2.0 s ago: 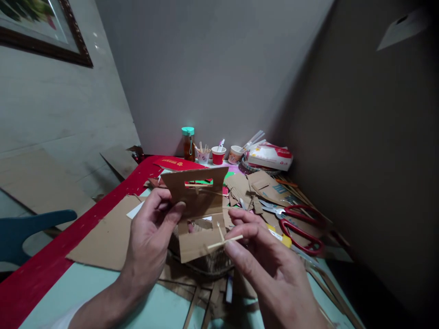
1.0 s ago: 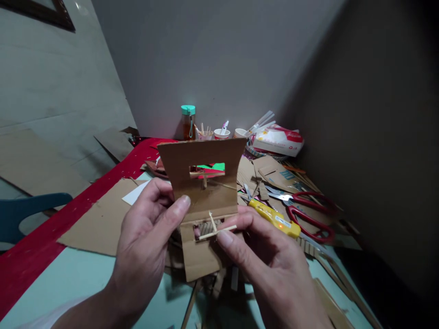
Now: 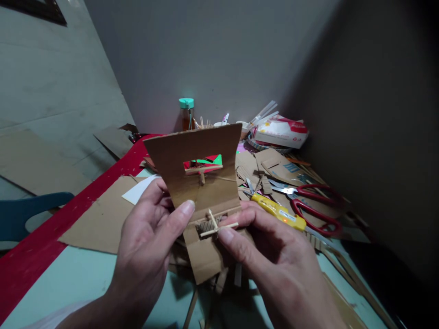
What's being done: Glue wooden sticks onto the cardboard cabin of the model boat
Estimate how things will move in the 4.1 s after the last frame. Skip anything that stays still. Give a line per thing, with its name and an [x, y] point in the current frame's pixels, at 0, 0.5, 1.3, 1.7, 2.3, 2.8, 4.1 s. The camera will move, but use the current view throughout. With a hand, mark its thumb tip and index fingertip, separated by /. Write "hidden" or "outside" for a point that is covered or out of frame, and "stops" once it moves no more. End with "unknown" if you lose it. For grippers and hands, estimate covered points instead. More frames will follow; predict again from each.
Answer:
folded cardboard cabin with windows: [204, 196] [205, 198] [206, 201] [203, 200] [191, 200] stops
right hand: [218, 222]/[221, 237] [221, 222]/[223, 236] [222, 221]/[224, 235] [219, 221]/[225, 237] [218, 223]/[215, 233] [221, 223]/[216, 231] [229, 225]/[228, 229]

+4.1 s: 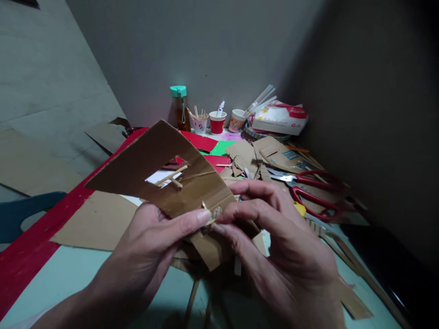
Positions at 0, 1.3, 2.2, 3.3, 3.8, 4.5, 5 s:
folded cardboard cabin with windows: [182, 192] [186, 196] [189, 203] [193, 204] [187, 203] [188, 204] [188, 207]
T-shaped wooden stick piece: [211, 220] [212, 223] [211, 230] [212, 235] [205, 233] [210, 231] [212, 234]
left hand: [219, 203]/[224, 201] [215, 221]/[221, 197] [219, 220]/[222, 195] [221, 226]/[215, 208] [217, 223]/[198, 226] [219, 223]/[220, 210] [222, 222]/[224, 202]
right hand: [226, 215]/[224, 220] [234, 213]/[231, 223] [233, 212]/[225, 207] [230, 223]/[226, 203] [230, 233]/[205, 231] [235, 228]/[219, 202] [242, 220]/[233, 203]

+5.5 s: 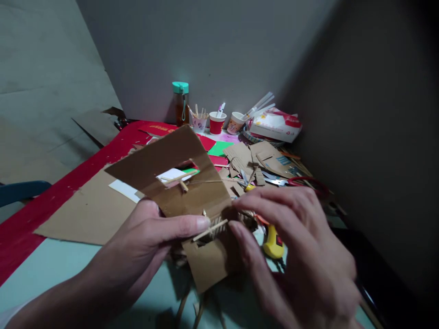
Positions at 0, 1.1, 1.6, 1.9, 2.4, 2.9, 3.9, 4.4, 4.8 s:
folded cardboard cabin with windows: [189, 201] [195, 207] [198, 211] [196, 211] [198, 205] [194, 203] [183, 193] [181, 195] [185, 199]
T-shaped wooden stick piece: [209, 229] [213, 242] [210, 243] [208, 242] [208, 238] [212, 235] [208, 224] [206, 227] [204, 235]
left hand: [219, 215]/[215, 205] [217, 235]/[232, 202] [220, 234]/[228, 194] [215, 230]/[220, 201] [218, 226]/[223, 192] [216, 230]/[222, 190] [215, 223]/[220, 188] [214, 222]/[222, 191] [217, 222]/[228, 205]
right hand: [245, 220]/[236, 205] [220, 221]/[211, 219] [212, 221]/[208, 227] [211, 226]/[203, 222] [213, 221]/[207, 224] [230, 211]/[230, 190] [245, 225]/[241, 260] [232, 222]/[216, 218] [223, 227]/[206, 212]

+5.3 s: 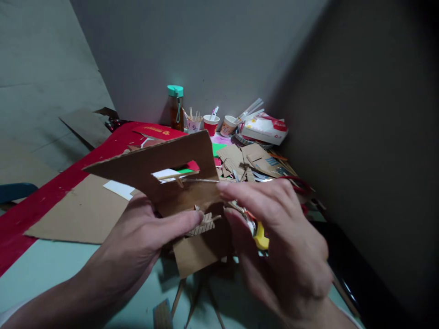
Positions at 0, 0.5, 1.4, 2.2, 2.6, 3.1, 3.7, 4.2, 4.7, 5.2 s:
folded cardboard cabin with windows: [181, 196] [198, 206] [207, 211] [217, 201] [210, 204] [204, 198] [199, 189] [202, 189] [203, 190] hidden
T-shaped wooden stick piece: [204, 222] [210, 237] [209, 241] [218, 230] [213, 237] [206, 225] [206, 215] [203, 214] [206, 217] [197, 221]
left hand: [198, 221]/[210, 197] [213, 236]/[234, 231] [213, 229]/[223, 196] [214, 216]/[222, 194] [219, 225]/[226, 203] [209, 216]/[220, 193] [209, 200]/[208, 187] [212, 201]/[214, 185] [207, 198]/[209, 189] unknown
right hand: [237, 216]/[215, 192] [203, 213]/[207, 208] [203, 233]/[214, 230] [215, 212]/[219, 213] [214, 211]/[208, 192] [224, 203]/[217, 193] [225, 199]/[217, 198] [218, 206]/[221, 215] [227, 198]/[223, 195] [213, 207]/[212, 214]

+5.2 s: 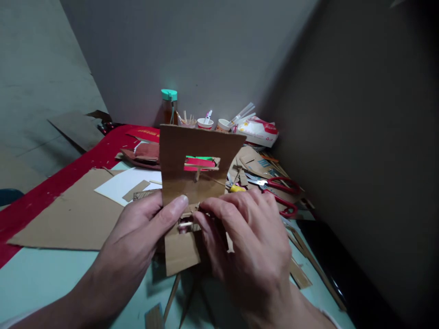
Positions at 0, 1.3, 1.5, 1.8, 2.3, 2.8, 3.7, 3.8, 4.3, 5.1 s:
folded cardboard cabin with windows: hidden [190, 193] [189, 192] [187, 192] [208, 208] [212, 206] [220, 198] [222, 197] [216, 200] [216, 200]
T-shaped wooden stick piece: [188, 222] [188, 224] [190, 222] [192, 220] [206, 236] [205, 229] [209, 223] [210, 222] [204, 223] [207, 221]
right hand: [203, 208]/[203, 215] [207, 212]/[196, 213] [211, 211]/[200, 210] [242, 198]/[230, 199] [239, 188]/[235, 165] [247, 190]/[242, 181] [257, 181]/[255, 176] [259, 180]/[256, 173] [211, 211]/[223, 174] [210, 204]/[219, 178]

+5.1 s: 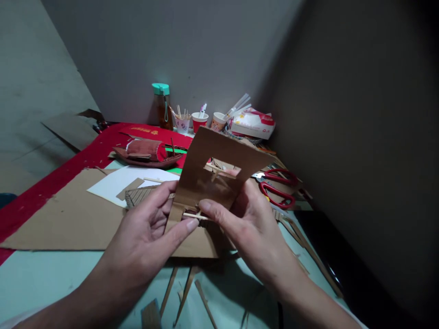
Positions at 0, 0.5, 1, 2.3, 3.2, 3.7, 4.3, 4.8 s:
folded cardboard cabin with windows: [207, 194] [205, 186] [202, 182] [191, 190] [193, 192] [193, 195] [193, 198] [194, 200]
T-shaped wooden stick piece: [198, 216] [194, 210] [193, 203] [177, 207] [181, 209] [183, 214] [185, 219] [186, 221]
left hand: [209, 219]/[195, 186] [203, 217]/[192, 179] [192, 191]/[189, 175] [168, 186]/[163, 175] [181, 190]/[170, 175] unknown
right hand: [201, 199]/[208, 171] [203, 194]/[209, 168] [282, 165]/[269, 157] [223, 218]/[200, 210] [218, 207]/[200, 219] [233, 191]/[227, 184] [227, 188]/[229, 214] [220, 189]/[226, 215]

